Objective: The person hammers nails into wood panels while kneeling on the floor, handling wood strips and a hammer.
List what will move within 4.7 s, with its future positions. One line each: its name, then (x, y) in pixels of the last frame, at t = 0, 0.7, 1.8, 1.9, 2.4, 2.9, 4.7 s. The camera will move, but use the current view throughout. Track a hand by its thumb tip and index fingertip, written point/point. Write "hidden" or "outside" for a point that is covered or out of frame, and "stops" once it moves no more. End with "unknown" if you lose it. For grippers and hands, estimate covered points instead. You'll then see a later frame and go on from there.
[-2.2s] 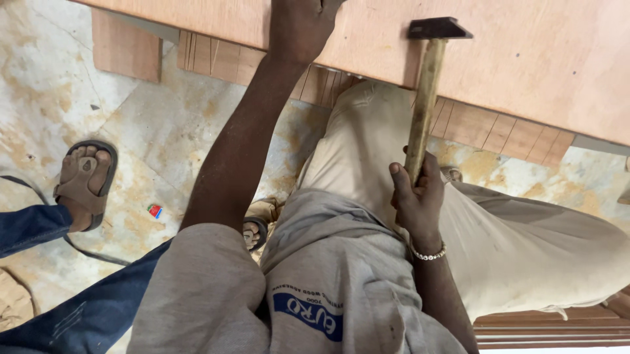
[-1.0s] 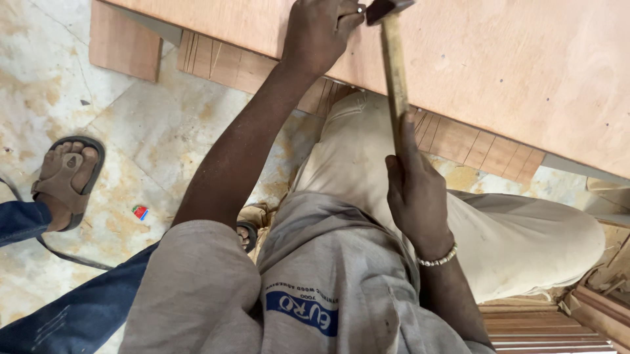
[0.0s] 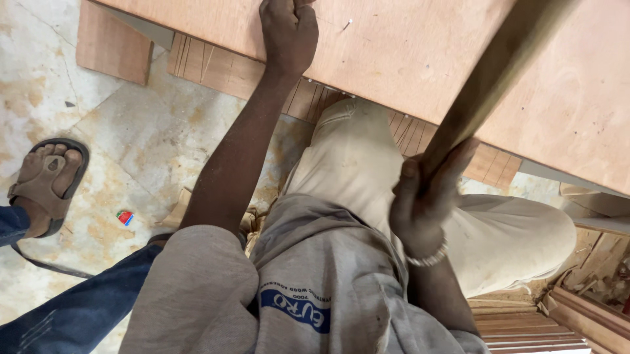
hammer with wooden handle: (497, 69) (545, 51) (364, 85) (476, 68) (576, 78) (400, 90) (488, 82)
left hand: (303, 2)/(300, 12) outside outside/(293, 0) outside/(288, 9) outside (333, 0)/outside outside
right hand: (408, 158)/(453, 126) (449, 175)/(510, 156) (381, 156)/(404, 112) (413, 162)/(459, 126) (437, 149)/(492, 124) (385, 159)/(415, 126) (483, 128)/(464, 118)

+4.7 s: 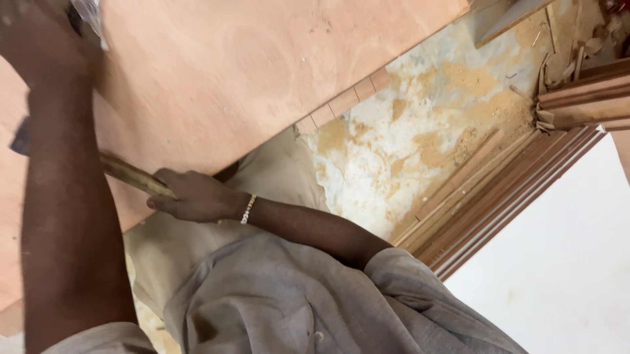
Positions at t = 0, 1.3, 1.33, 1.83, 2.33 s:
hammer with wooden handle: (110, 165) (25, 240) (12, 259) outside (7, 328)
small metal nail: hidden (120, 268) (122, 270) (91, 336) hidden
left hand: (74, 23)/(65, 10) (87, 267)/(91, 270) (93, 272)/(96, 272) (97, 333)/(72, 332) (75, 330)/(68, 322)
right hand: (147, 202)/(155, 185) (101, 305)/(91, 263) (93, 317)/(76, 277) (86, 343)/(66, 320) outside/(103, 337)

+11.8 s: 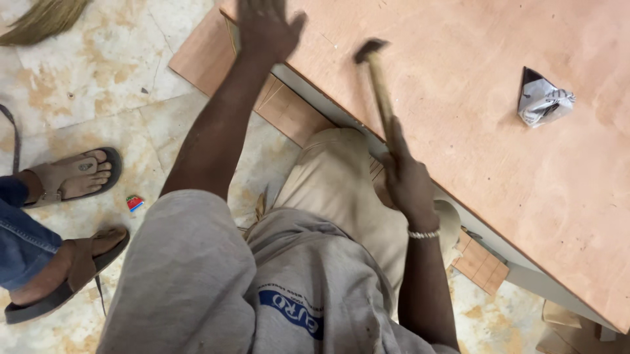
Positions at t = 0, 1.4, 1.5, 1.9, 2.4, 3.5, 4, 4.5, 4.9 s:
hammer with wooden handle: (382, 98) (516, 212) (514, 209) (501, 217) (541, 236) (589, 215) (572, 213) (574, 212) (580, 209)
left hand: (302, 16)/outside (440, 184)/(458, 161) (435, 185)/(456, 165) (444, 177)/(454, 168) (476, 210)/(495, 191) unknown
right hand: (384, 157)/(398, 118) (489, 239)/(487, 240) (482, 240)/(482, 235) (479, 226)/(478, 220) (505, 258)/(504, 252) (562, 207)/(568, 208) (555, 205)/(561, 206) (557, 205)/(565, 208) (564, 202)/(568, 205)

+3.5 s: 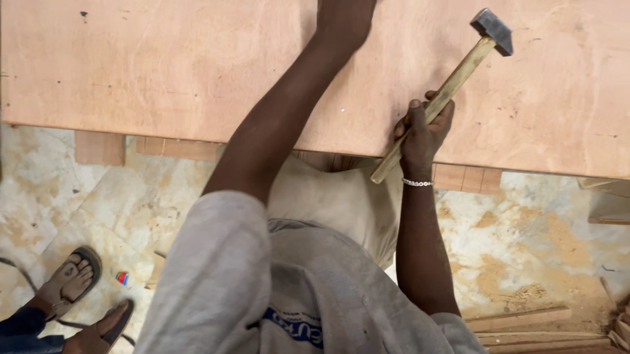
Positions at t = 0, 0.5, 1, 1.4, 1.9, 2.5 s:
hammer with wooden handle: (448, 90) (436, 97) (438, 94) (440, 88) (462, 94) outside
small metal nail: hidden hidden hidden (404, 53) (518, 35) hidden
right hand: (414, 100)/(426, 95) (411, 100)/(423, 94) (412, 100)/(428, 95) (415, 92)/(429, 90) (434, 98)/(445, 91) (629, 77)/outside

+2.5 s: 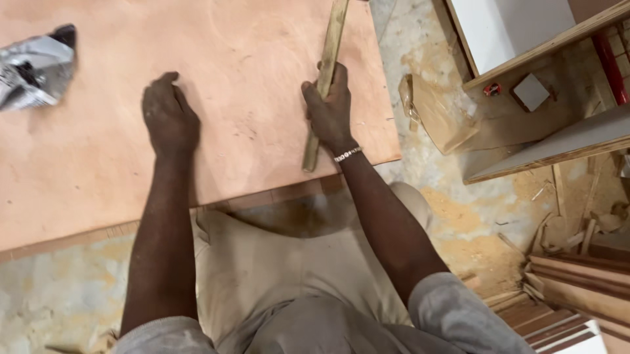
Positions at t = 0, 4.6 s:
hammer with wooden handle: (328, 64) (413, 210)
right hand: (304, 88)/(319, 68) (403, 262)/(426, 237)

